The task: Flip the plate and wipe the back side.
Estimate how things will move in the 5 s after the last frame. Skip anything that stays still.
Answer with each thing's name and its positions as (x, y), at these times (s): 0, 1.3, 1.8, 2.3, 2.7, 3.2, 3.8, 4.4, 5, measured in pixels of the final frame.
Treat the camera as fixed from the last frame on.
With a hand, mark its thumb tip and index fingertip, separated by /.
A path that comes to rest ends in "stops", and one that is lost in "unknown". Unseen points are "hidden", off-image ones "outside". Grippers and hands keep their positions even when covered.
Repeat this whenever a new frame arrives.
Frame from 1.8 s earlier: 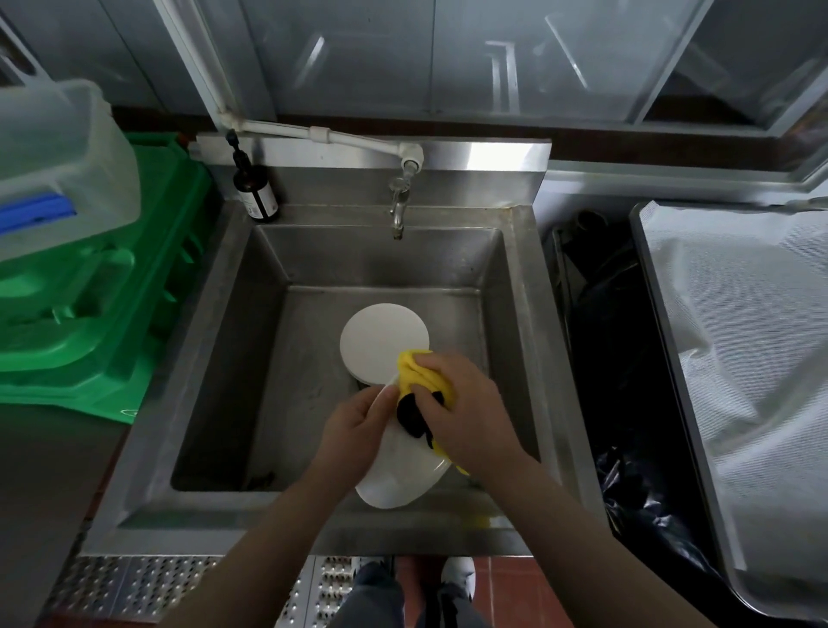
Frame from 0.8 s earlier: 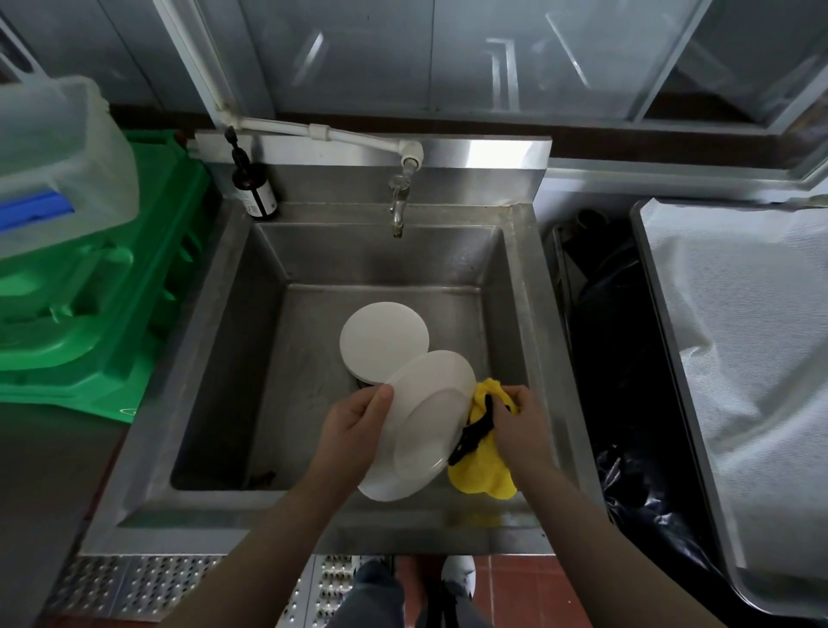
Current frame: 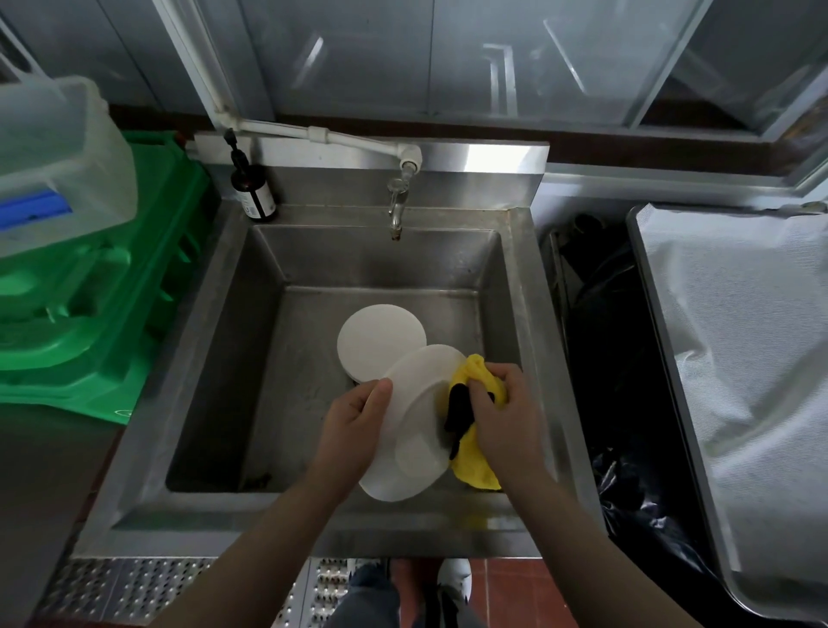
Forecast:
white round plate: (413, 422) (408, 424) (409, 420) (412, 415) (416, 405) (412, 400) (408, 397) (408, 400) (407, 406)
yellow cloth with black trim: (472, 421) (434, 419) (486, 443) (487, 437) (450, 421) (411, 430) (383, 440) (428, 437) (468, 429)
left hand: (382, 380)/(407, 389) (360, 376)/(388, 399) (344, 371)/(373, 385) (346, 371)/(374, 376) (356, 371)/(383, 375) (350, 371)/(376, 377) (352, 371)/(378, 376) (346, 372)/(373, 377) (339, 376)/(369, 378)
right hand: (475, 377)/(479, 370) (430, 398)/(434, 376) (490, 402)/(486, 392) (491, 398)/(490, 383) (447, 400)/(449, 377) (402, 413)/(403, 389) (377, 446)/(375, 412) (423, 424)/(421, 393) (466, 412)/(468, 386)

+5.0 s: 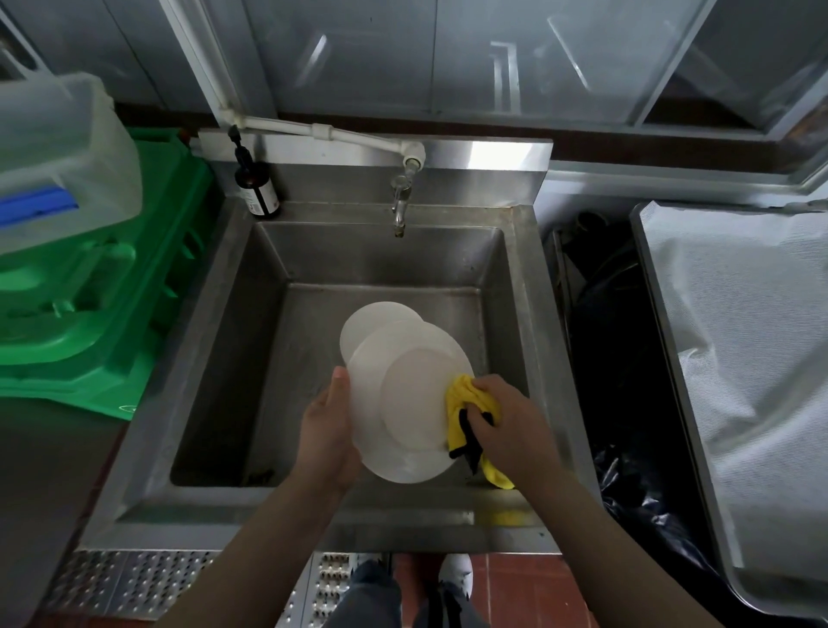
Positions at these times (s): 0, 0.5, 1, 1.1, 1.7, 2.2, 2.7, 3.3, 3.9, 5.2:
white round plate: (410, 401) (406, 401) (431, 388) (427, 390) (404, 386) (394, 388) (392, 386) (387, 386) (386, 388) (393, 381)
yellow cloth with black trim: (471, 425) (491, 429) (489, 478) (494, 476) (500, 424) (442, 436) (378, 453) (416, 448) (465, 429) (394, 465)
left hand: (343, 371)/(372, 373) (333, 370)/(362, 370) (343, 360)/(373, 356) (339, 362)/(369, 357) (323, 360)/(355, 360) (325, 363)/(353, 368) (320, 365)/(349, 376) (318, 369)/(338, 374) (313, 377)/(330, 379) (327, 378)/(339, 390)
right hand: (468, 407)/(470, 382) (491, 400)/(492, 389) (475, 427)/(473, 420) (480, 421)/(480, 398) (497, 401)/(504, 382) (436, 434)/(439, 403) (372, 473)/(369, 435) (411, 468)/(407, 429) (462, 422)/(465, 397) (391, 486)/(390, 448)

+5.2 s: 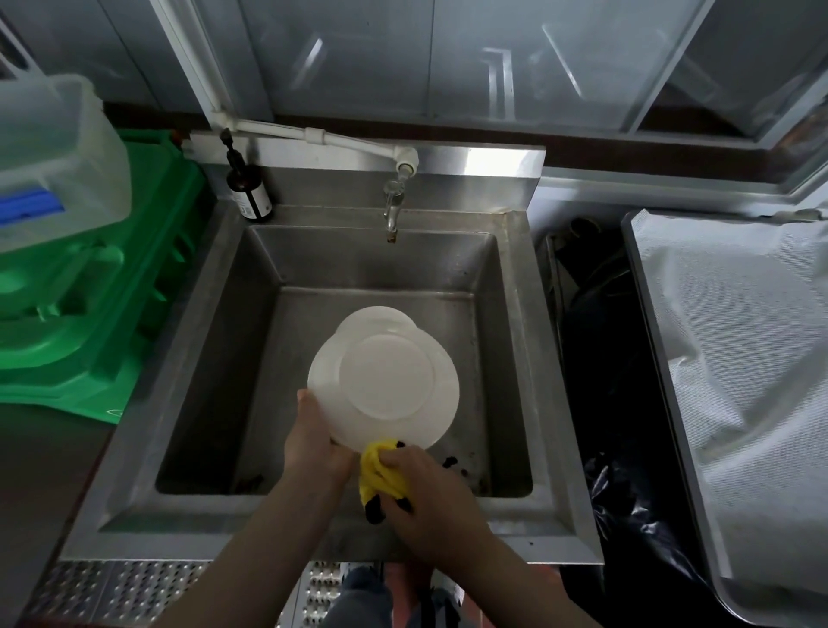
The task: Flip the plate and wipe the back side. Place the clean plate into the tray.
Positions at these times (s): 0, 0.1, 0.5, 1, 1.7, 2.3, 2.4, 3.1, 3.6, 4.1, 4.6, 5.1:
white round plate: (383, 388) (379, 391) (373, 389) (385, 393) (394, 397) (405, 398) (407, 400) (419, 400) (424, 421) (435, 434) (455, 437) (472, 433)
yellow cloth with black trim: (380, 475) (398, 474) (506, 434) (559, 419) (549, 421) (573, 410) stops
left hand: (315, 385)/(329, 397) (311, 383)/(325, 395) (305, 377)/(319, 384) (318, 371)/(339, 376) (325, 368)/(351, 369) (331, 367)/(359, 369) (333, 368)/(360, 372) (335, 377)/(380, 381) (355, 412)/(368, 400) (374, 427)/(367, 387) (396, 439)/(411, 403) (420, 402)/(421, 377)
right hand: (379, 496)/(378, 457) (397, 494)/(398, 454) (506, 409)/(526, 388) (587, 397)/(612, 372) (580, 400)/(601, 379) (495, 372)/(504, 360) (478, 369)/(473, 371) (499, 371)/(471, 374) (484, 388)/(469, 383) (500, 419)/(497, 424) (543, 434)/(526, 415) (569, 453)/(551, 424)

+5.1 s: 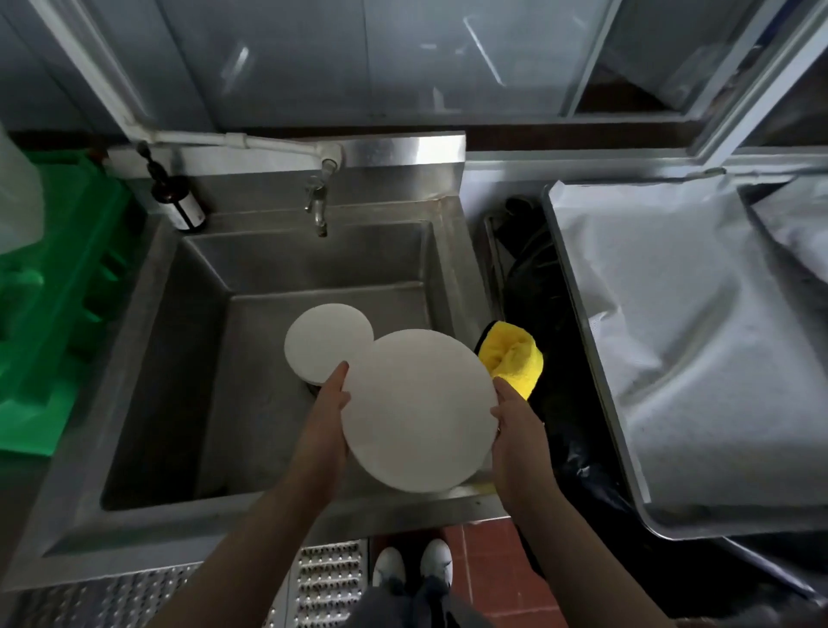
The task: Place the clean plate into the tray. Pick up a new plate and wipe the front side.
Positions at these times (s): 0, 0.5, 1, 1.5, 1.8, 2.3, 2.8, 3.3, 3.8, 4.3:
white round plate: (419, 409) (501, 407) (644, 407) (688, 423) (693, 429) (695, 431) (708, 425) (708, 425) (708, 425) hidden
left hand: (347, 380)/(350, 358) (457, 389)/(469, 349) (649, 385)/(649, 362) (709, 409)/(707, 389) (707, 414)/(699, 393) (706, 417)/(705, 398) (639, 375)/(664, 361) (468, 349)/(494, 343) (307, 352)/(325, 347) (287, 354)/(293, 349)
right hand: (492, 409)/(474, 384) (595, 424)/(579, 403) (781, 420)/(764, 415) (825, 418)/(812, 398) outside/(827, 410) (821, 416)/(802, 402) (747, 393)/(734, 368) (585, 343)/(574, 345) (418, 342)/(403, 338) (384, 342)/(375, 344)

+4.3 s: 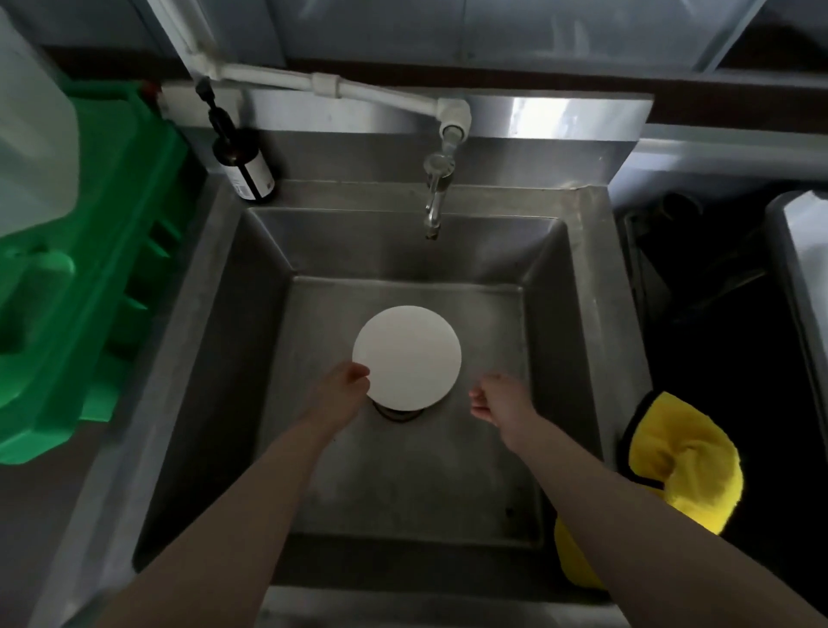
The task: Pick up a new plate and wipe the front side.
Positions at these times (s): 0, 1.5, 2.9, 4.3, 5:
white round plate: (406, 357) (406, 364) (429, 487) (440, 464) (406, 482)
left hand: (361, 381)/(368, 373) (364, 380)/(352, 387) (363, 504)/(365, 503) (354, 479)/(381, 458) (307, 453)/(333, 453)
right hand: (484, 382)/(474, 384) (456, 371)/(460, 372) (496, 476)/(490, 478) (521, 512)/(510, 484) (572, 520)/(554, 484)

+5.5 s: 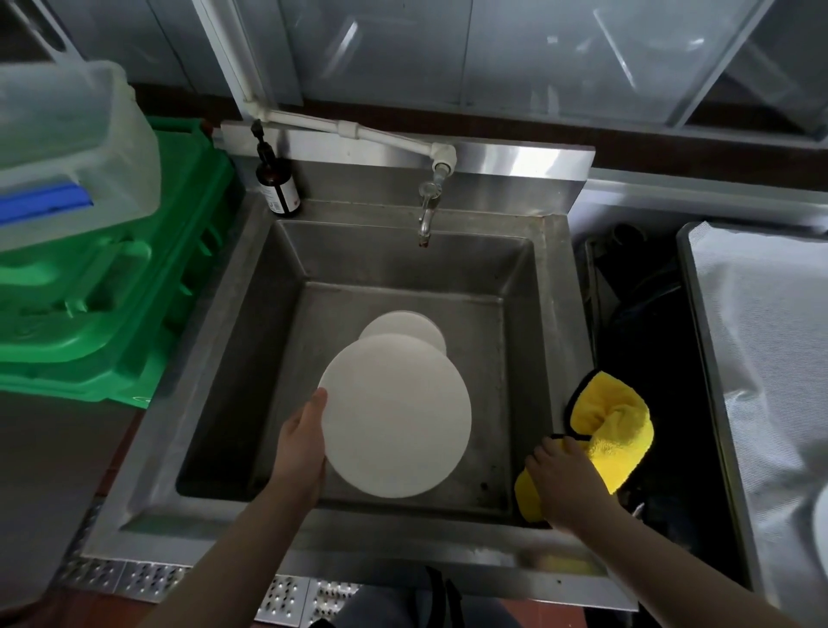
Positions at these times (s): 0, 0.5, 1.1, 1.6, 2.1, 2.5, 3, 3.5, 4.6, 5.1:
yellow cloth with black trim: (602, 440) (586, 430) (529, 391) (498, 409) (475, 386) (481, 412) (457, 377) (413, 385) (473, 432) (463, 419)
white round plate: (395, 414) (386, 417) (392, 404) (406, 405) (408, 412) (409, 417) (414, 420) (417, 435) (409, 428) (417, 422)
left hand: (325, 389)/(341, 389) (318, 386)/(337, 385) (323, 363)/(347, 364) (336, 362)/(360, 362) (342, 364)/(371, 380) (351, 368)/(371, 388) (379, 370)/(386, 401) (376, 377)/(393, 401) (369, 384)/(382, 410) (388, 378)/(387, 412)
right hand: (549, 488)/(535, 454) (529, 445)/(518, 429) (549, 384)/(514, 360) (464, 377)/(483, 373) (478, 393)/(475, 367) (483, 374)/(483, 362) (464, 359)/(461, 345) (403, 373)/(395, 356) (482, 383)/(480, 387) (464, 372)/(461, 365)

